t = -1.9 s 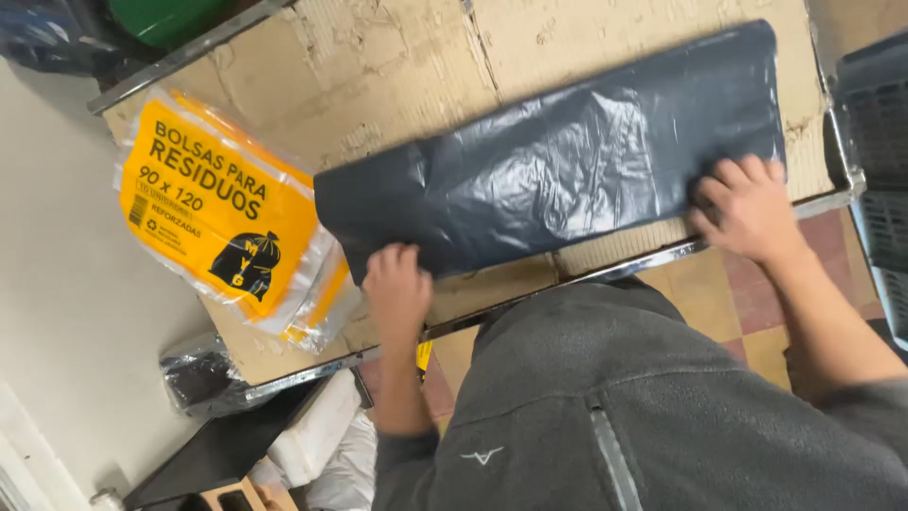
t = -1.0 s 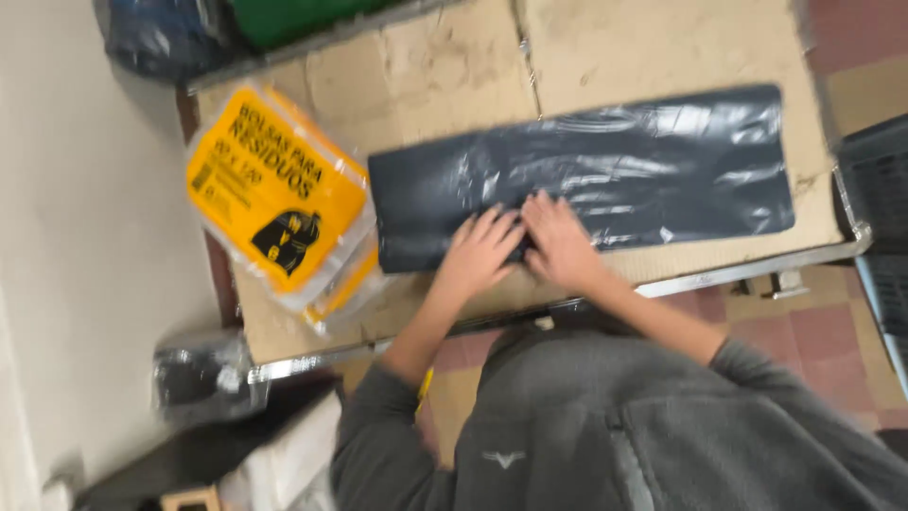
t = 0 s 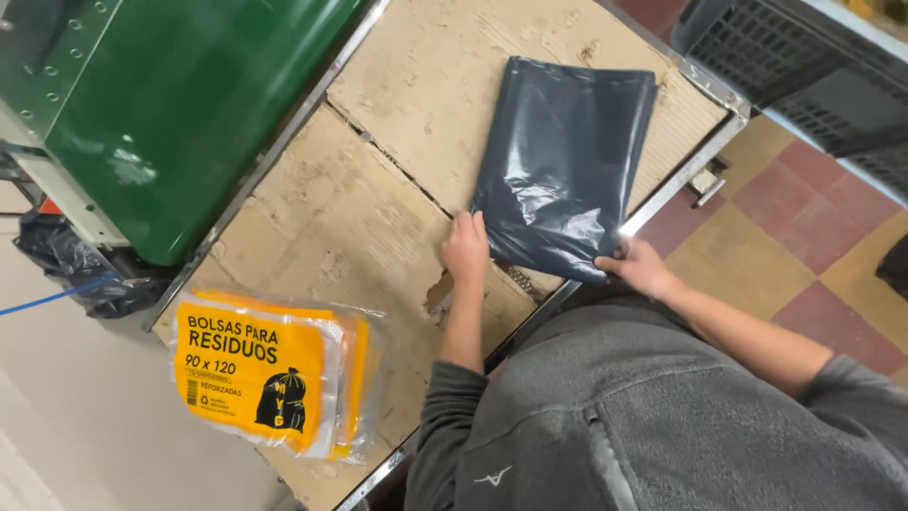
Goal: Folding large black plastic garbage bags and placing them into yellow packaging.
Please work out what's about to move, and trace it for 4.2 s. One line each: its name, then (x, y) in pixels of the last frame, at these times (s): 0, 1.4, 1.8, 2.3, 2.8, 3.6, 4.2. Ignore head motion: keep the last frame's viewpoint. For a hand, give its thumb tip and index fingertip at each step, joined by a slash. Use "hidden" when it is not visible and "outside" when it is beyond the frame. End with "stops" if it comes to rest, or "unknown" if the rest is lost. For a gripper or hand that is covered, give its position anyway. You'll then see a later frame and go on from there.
black plastic garbage bag: (565, 168) (571, 155) (571, 167) (558, 170) (486, 171) (417, 228) (432, 223)
yellow printed packaging sleeve: (255, 372) (247, 400) (194, 359) (293, 171) (288, 187) (266, 168) (294, 152)
left hand: (479, 212)/(469, 224) (325, 389)/(325, 388) (236, 325)/(232, 321) (397, 189)/(383, 177) (378, 246)/(365, 240) (336, 250)/(337, 260) (370, 262)/(370, 268)
right hand: (596, 260)/(598, 256) (608, 110)/(615, 106) (626, 126)/(629, 125) (627, 132)/(619, 121) (555, 168)/(556, 157) (387, 168)/(384, 155) (441, 151)/(441, 143)

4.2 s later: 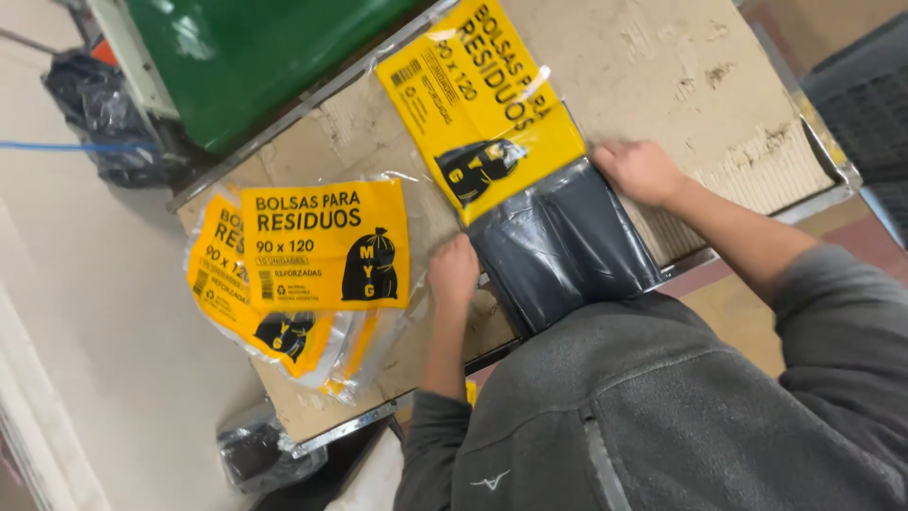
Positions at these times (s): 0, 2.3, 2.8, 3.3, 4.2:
black plastic garbage bag: hidden outside outside (555, 129) (565, 114)
left hand: (467, 244)/(463, 250) (424, 40)/(445, 26) (501, 46)/(494, 12) (578, 345)/(569, 335) (533, 65)/(537, 44)

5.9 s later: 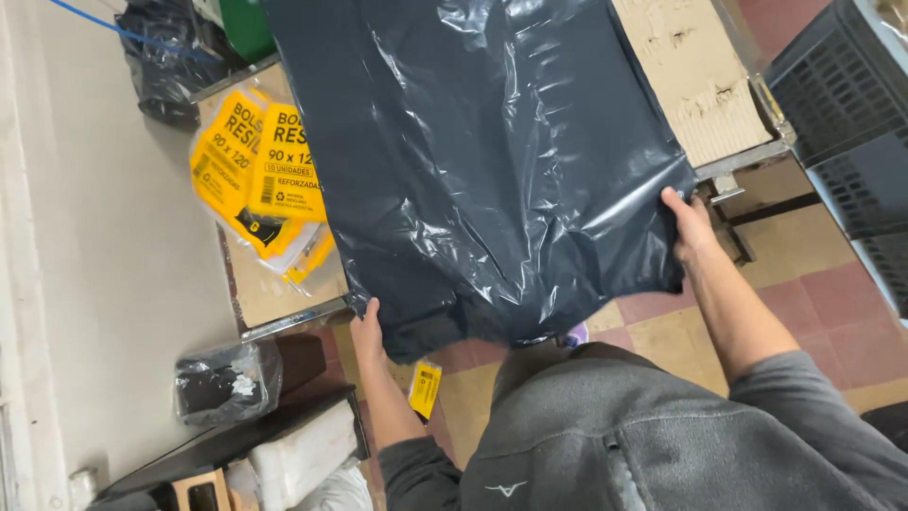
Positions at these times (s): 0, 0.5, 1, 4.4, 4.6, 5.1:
black plastic garbage bag: (482, 163) (487, 185) (486, 22) (520, 95) (530, 107) (552, 114)
left hand: (375, 301)/(378, 302) (338, 366)/(335, 336) (239, 93)/(234, 61) (308, 104)/(310, 90) (359, 197)/(362, 180) (513, 169)/(500, 129)
right hand: (666, 194)/(667, 190) (738, 276)/(725, 270) outside outside (699, 102)/(689, 87) (537, 142)/(544, 97)

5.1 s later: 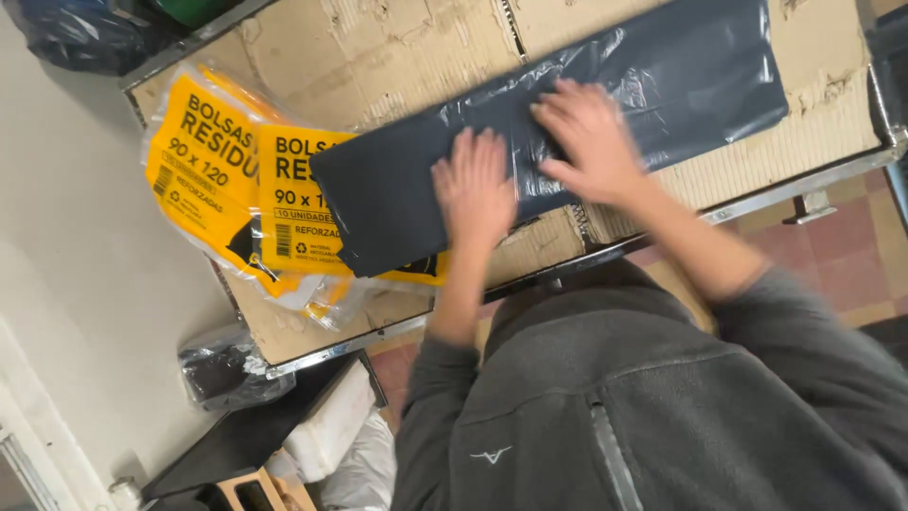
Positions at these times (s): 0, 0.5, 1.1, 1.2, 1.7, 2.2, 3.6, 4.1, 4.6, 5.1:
black plastic garbage bag: (553, 131) (573, 128) (559, 117) (558, 122) (659, 106) (676, 106) (661, 173) (610, 175) (570, 148) (517, 262)
yellow printed packaging sleeve: (312, 206) (312, 206) (312, 206) (312, 206) (312, 206) (312, 206) (376, 130) (381, 122) (377, 137) (365, 240)
left hand: (509, 189)/(492, 146) (452, 259)/(432, 223) (464, 251)/(462, 246) (494, 250)/(486, 242) (536, 101)/(533, 109) (612, 80)/(584, 74) (451, 172)/(444, 173) (441, 152)/(442, 151) (426, 207)/(411, 194) (393, 235)/(383, 225)
right hand: (538, 172)/(545, 111) (553, 186)/(558, 129) (500, 235)/(487, 197) (521, 236)/(504, 208) (659, 153)/(623, 153) (758, 91)/(822, 25) (746, 160)/(736, 137) (692, 145)/(681, 135) (656, 137)/(649, 128) (595, 253)/(595, 265)

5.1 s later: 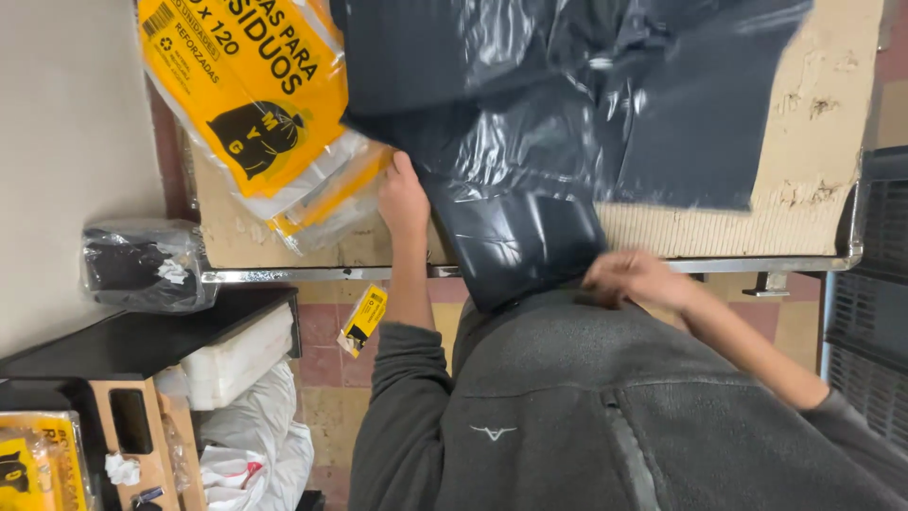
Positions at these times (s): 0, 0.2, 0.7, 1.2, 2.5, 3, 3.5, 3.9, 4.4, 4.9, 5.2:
black plastic garbage bag: (518, 241) (518, 241) (518, 241) (518, 241) (747, 318) hidden hidden hidden hidden hidden hidden
black plastic garbage bag: (567, 92) (583, 98) (562, 59) (587, 45) outside outside (715, 85) (667, 49) (619, 98) (706, 113) (624, 187)
yellow printed packaging sleeve: (386, 153) (389, 145) (426, 128) (414, 136) (725, 271) hidden hidden hidden hidden hidden hidden
left hand: (408, 168)/(403, 154) (411, 170)/(405, 152) (412, 166)/(414, 132) (413, 160)/(406, 148) (634, 366)/(655, 376) (523, 184)/(516, 166) (584, 104)/(543, 60) (592, 123)/(593, 97) (582, 299)/(582, 280) (623, 147)/(601, 114) (409, 243)/(433, 213)
right hand: (594, 263)/(588, 275) (562, 220)/(584, 221) (545, 70)/(556, 43) (554, 92)/(560, 84) (680, 313)/(708, 271) unknown

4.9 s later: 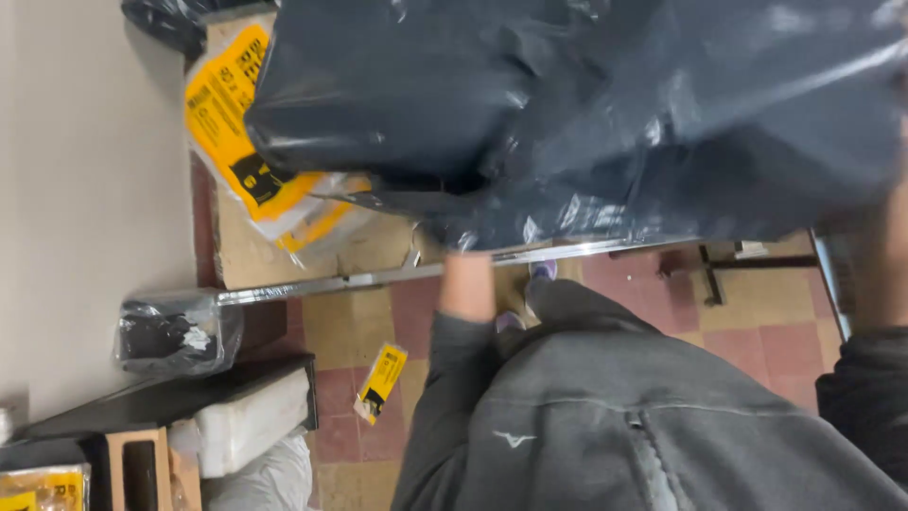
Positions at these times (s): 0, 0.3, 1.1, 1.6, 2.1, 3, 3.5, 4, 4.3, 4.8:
black plastic garbage bag: (567, 114) (518, 183) (557, 195) (511, 5) (489, 15) outside (490, 40) outside (535, 30) (559, 60)
left hand: (537, 165)/(519, 142) (355, 262)/(383, 240) (299, 336)/(291, 315) (261, 71)/(281, 68) (330, 223)/(322, 228) (368, 20)/(378, 6) (307, 62)/(295, 49) (321, 36)/(316, 20) (373, 185)/(374, 168) (508, 154)/(487, 97)

